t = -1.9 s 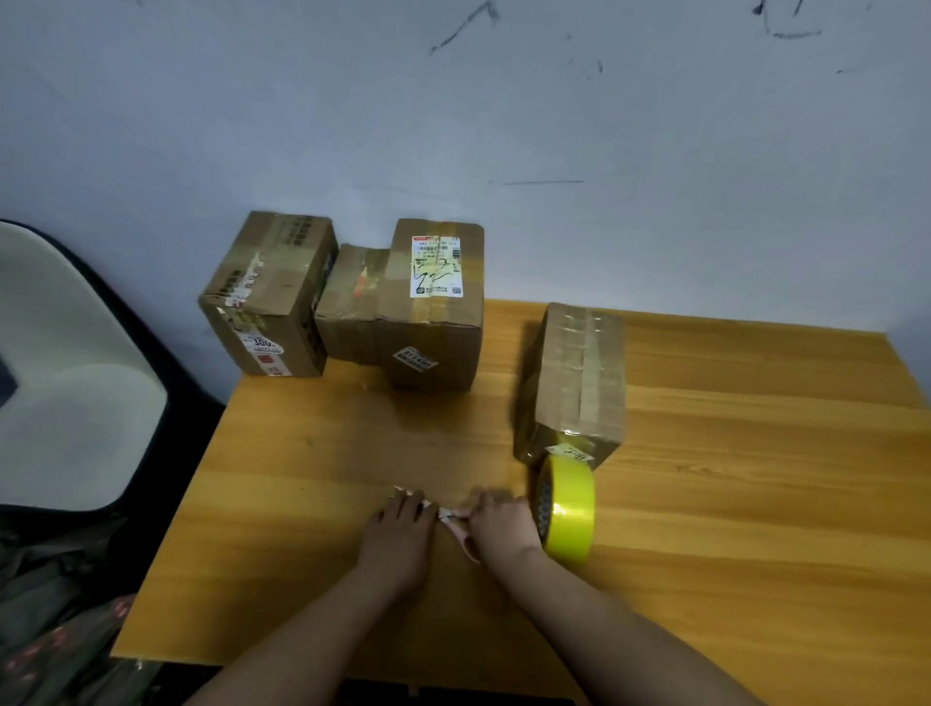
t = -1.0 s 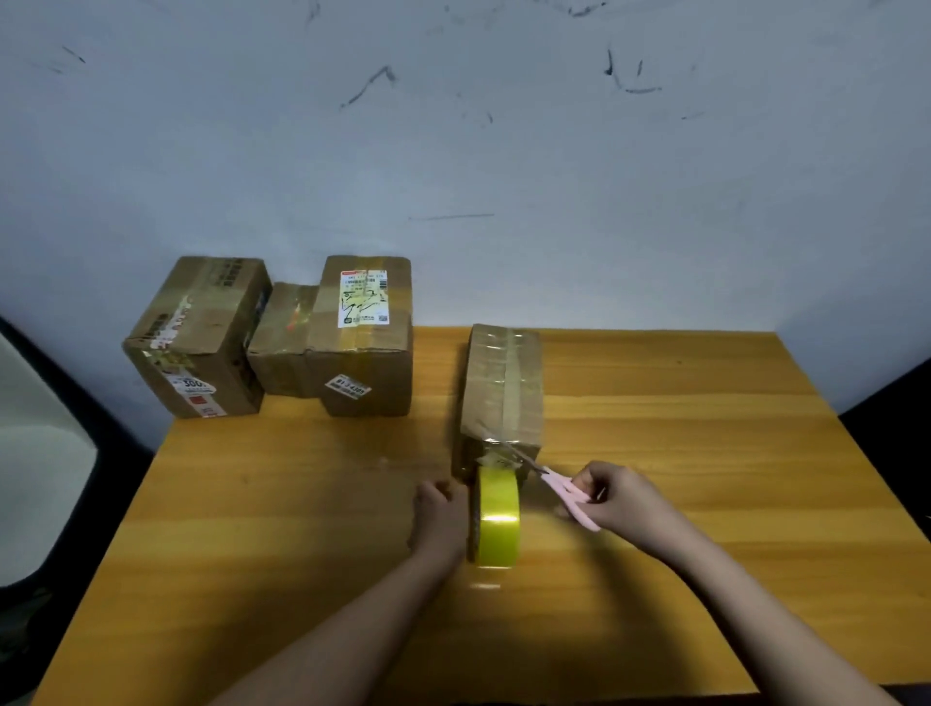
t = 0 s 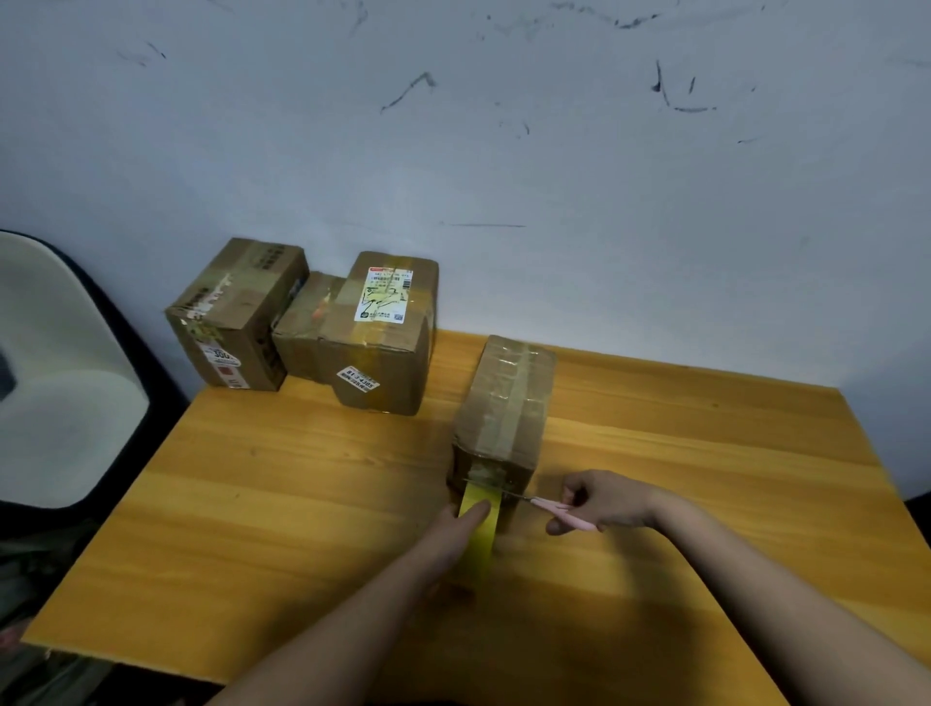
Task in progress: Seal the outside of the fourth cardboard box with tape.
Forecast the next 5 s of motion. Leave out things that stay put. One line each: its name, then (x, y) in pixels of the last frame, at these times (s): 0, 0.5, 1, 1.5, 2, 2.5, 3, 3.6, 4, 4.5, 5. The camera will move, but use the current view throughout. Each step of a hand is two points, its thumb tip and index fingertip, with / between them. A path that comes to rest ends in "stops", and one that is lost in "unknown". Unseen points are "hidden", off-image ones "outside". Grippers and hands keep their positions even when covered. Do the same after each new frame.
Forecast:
taped oblong cardboard box: (503, 416) (503, 416) (503, 416) (503, 416) (503, 416) (507, 414) (509, 411) (484, 437) (478, 434) (476, 463) (487, 472)
yellow tape roll: (477, 534) (475, 537) (457, 542) (359, 526) (294, 548) (298, 546) stops
pink-handled scissors: (534, 501) (534, 503) (533, 504) (436, 566) (392, 569) stops
left hand: (487, 495)/(472, 505) (488, 497)/(476, 512) (469, 509)/(460, 526) (378, 540)/(358, 505) (332, 583)/(330, 543) (478, 463)/(483, 406) (480, 470)/(484, 415) (450, 524)/(467, 450) (451, 497)/(462, 425) (465, 466)/(434, 409) (455, 471)/(457, 419)
right hand: (545, 527)/(570, 512) (549, 532)/(575, 520) (544, 537)/(568, 524) (449, 591)/(467, 597) (390, 594)/(422, 556) (489, 454)/(504, 410) (486, 486)/(501, 420) (453, 509)/(473, 451) (445, 523)/(466, 446) (444, 410)/(468, 378) (472, 368)/(505, 384)

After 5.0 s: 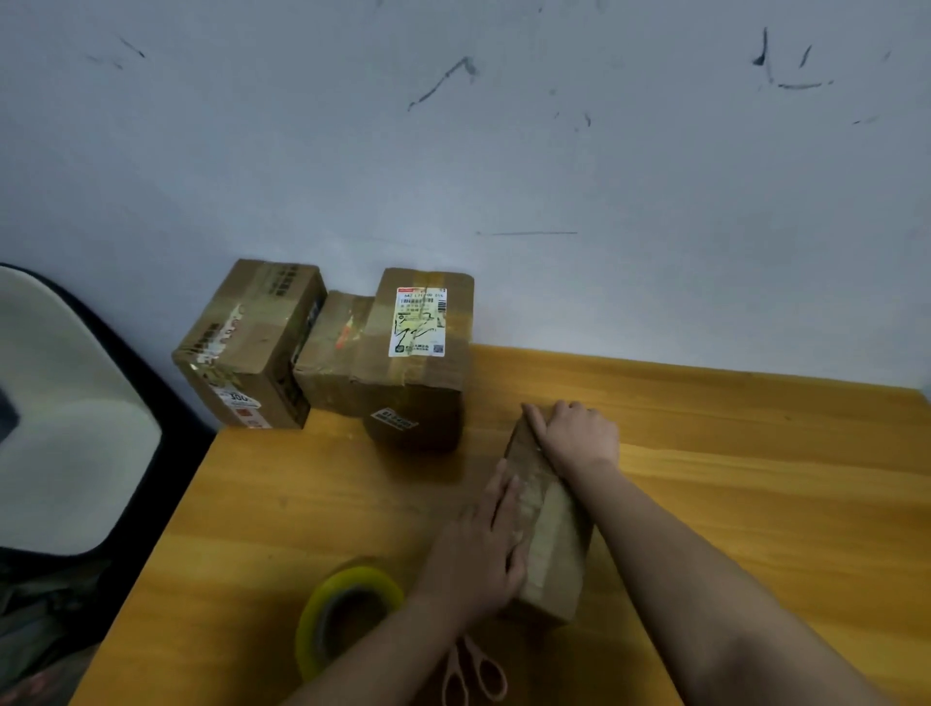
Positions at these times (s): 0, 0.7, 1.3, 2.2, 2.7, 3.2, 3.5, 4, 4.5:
taped oblong cardboard box: (550, 521) (553, 518) (557, 519) (571, 518) (565, 523) (556, 536) stops
yellow tape roll: (352, 623) (352, 623) (352, 623) (352, 623) (352, 623) (361, 640) (360, 626) (433, 597) (509, 586)
left hand: (527, 542)/(519, 472) (550, 458)/(527, 447) (503, 458)/(491, 460) (508, 489)/(486, 491) (486, 537)/(535, 459) (399, 651)/(391, 600) (364, 678)/(370, 638) (432, 653)/(428, 581) (519, 665)/(517, 594)
right hand: (526, 404)/(561, 416) (563, 435)/(580, 440) (599, 444)/(582, 456) (565, 516)/(586, 535) (544, 548)/(530, 567) (462, 604)/(458, 604) (406, 665)/(422, 597) (445, 630)/(466, 555) (536, 609)/(550, 553)

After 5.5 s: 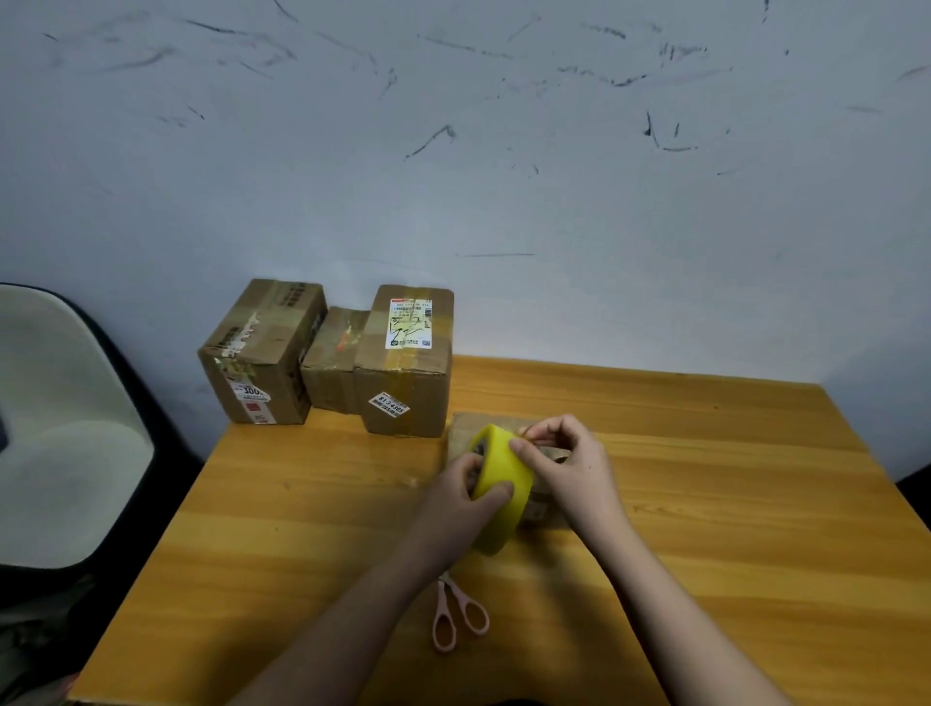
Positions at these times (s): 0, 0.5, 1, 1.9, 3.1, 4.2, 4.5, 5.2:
taped oblong cardboard box: (535, 477) (535, 477) (535, 477) (535, 477) (516, 471) (515, 456) (517, 456) (518, 463)
yellow tape roll: (498, 486) (518, 485) (535, 503) (555, 538) (536, 503) (522, 519) (519, 509) (506, 512)
left hand: (518, 483)/(506, 466) (542, 486)/(513, 476) (546, 467)/(549, 482) (531, 496)/(559, 534) (512, 490)/(549, 527) (515, 486)/(526, 523) (537, 505)/(519, 521) (499, 499)/(504, 517)
right hand: (512, 444)/(530, 440) (541, 428)/(561, 434) (556, 393)/(583, 377) (534, 393)/(547, 378) (530, 415)/(526, 421) (507, 464)/(507, 434) (515, 476)/(512, 438) (515, 463)/(514, 445)

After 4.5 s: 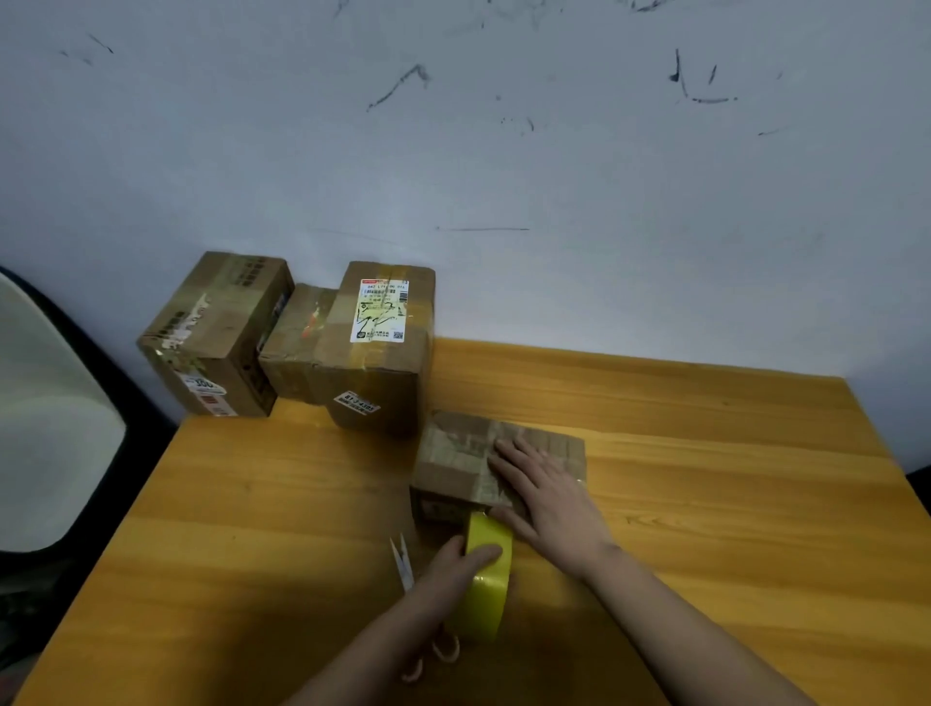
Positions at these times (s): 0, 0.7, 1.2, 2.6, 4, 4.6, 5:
taped oblong cardboard box: (495, 477) (495, 484) (496, 484) (526, 524) (524, 509) (502, 512) (503, 524)
yellow tape roll: (483, 574) (462, 578) (456, 611) (545, 471) (447, 532) (451, 496) (526, 476)
left hand: (513, 540)/(495, 546) (468, 535)/(474, 554) (464, 549)/(459, 584) (563, 488)/(547, 421) (455, 550)/(448, 491) (474, 507)/(466, 442) (544, 487)/(575, 416)
right hand: (490, 503)/(491, 452) (492, 486)/(494, 458) (478, 503)/(493, 457) (554, 512)/(557, 458) (463, 558)/(484, 500) (478, 512)/(497, 451) (522, 506)/(529, 474)

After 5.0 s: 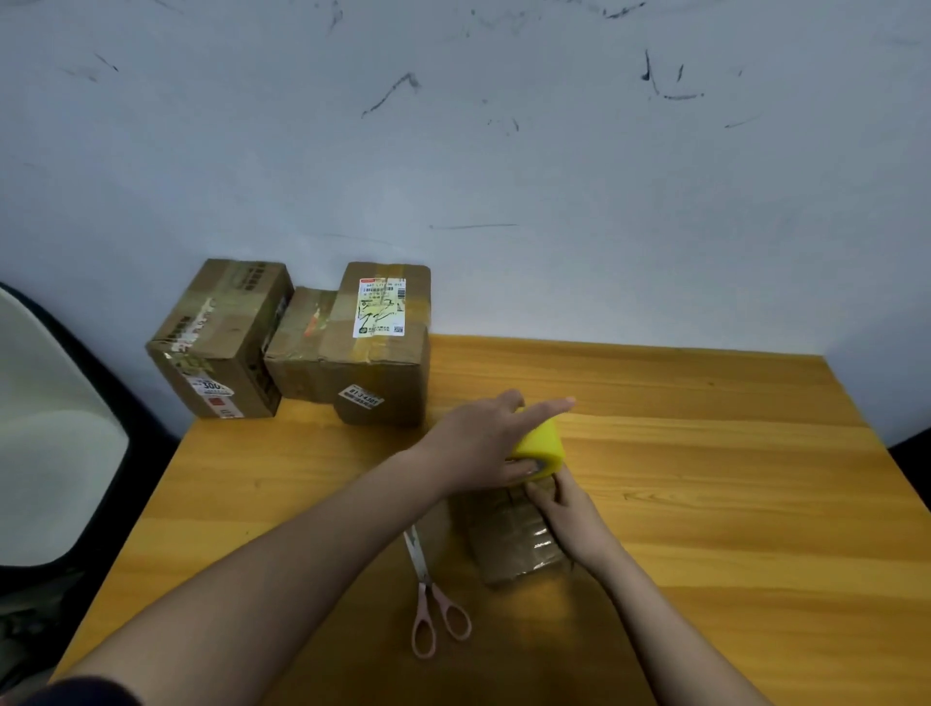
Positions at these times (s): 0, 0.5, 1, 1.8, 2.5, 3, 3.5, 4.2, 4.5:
taped oblong cardboard box: (506, 502) (512, 506) (506, 491) (497, 489) (508, 485) (505, 486) (507, 487) (530, 523) (527, 525)
yellow tape roll: (527, 448) (495, 469) (434, 507) (425, 510) (423, 511) (398, 546) (407, 546) (528, 468) (533, 468)
left hand: (544, 458)/(569, 390) (539, 450)/(547, 409) (475, 484)/(487, 447) (468, 483)/(473, 449) (450, 515)/(464, 446) (434, 530)/(446, 474) (443, 530)/(437, 469) (525, 480)/(538, 404) (531, 481)/(522, 420)
right hand: (523, 483)/(529, 453) (536, 476)/(546, 439) (530, 474)/(541, 439) (472, 531)/(494, 450) (465, 521)/(480, 453) (458, 513)/(473, 450) (452, 479)/(491, 423) (559, 479)/(567, 434) (546, 522)/(562, 461)

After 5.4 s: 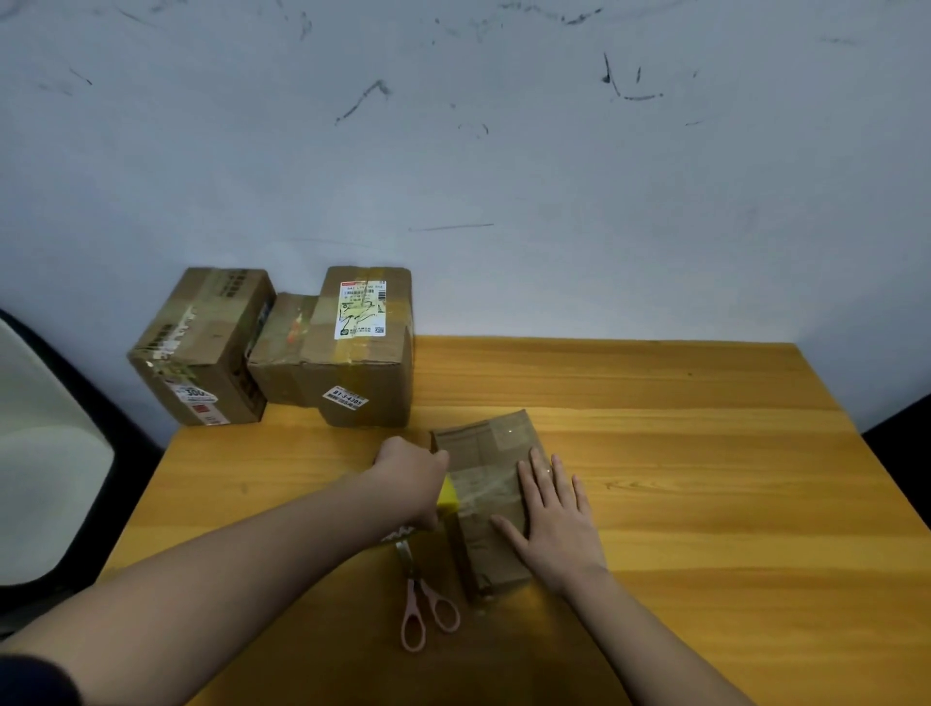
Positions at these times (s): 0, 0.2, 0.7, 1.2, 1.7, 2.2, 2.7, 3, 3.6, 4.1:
taped oblong cardboard box: (495, 504) (494, 503) (505, 500) (510, 497) (454, 512) (500, 507) (477, 508) (480, 510) stops
yellow tape roll: (422, 507) (415, 506) (418, 504) (414, 496) (442, 450) (547, 440) (480, 458) (475, 457) (476, 450) (465, 448)
left hand: (441, 503)/(446, 437) (433, 502)/(435, 441) (436, 494)/(443, 426) (433, 507)/(433, 443) (481, 432)/(468, 374) (558, 441)/(585, 379) (512, 459)/(539, 408) (506, 454)/(526, 395) (505, 443)/(501, 380) (486, 452)/(479, 388)
right hand: (500, 512)/(525, 451) (485, 501)/(525, 482) (441, 528)/(479, 454) (448, 535)/(457, 486) (461, 489)/(460, 439) (534, 482)/(528, 463) (519, 484)/(521, 459) (519, 481)/(518, 458) (515, 454)/(502, 464) (501, 455)/(495, 460)

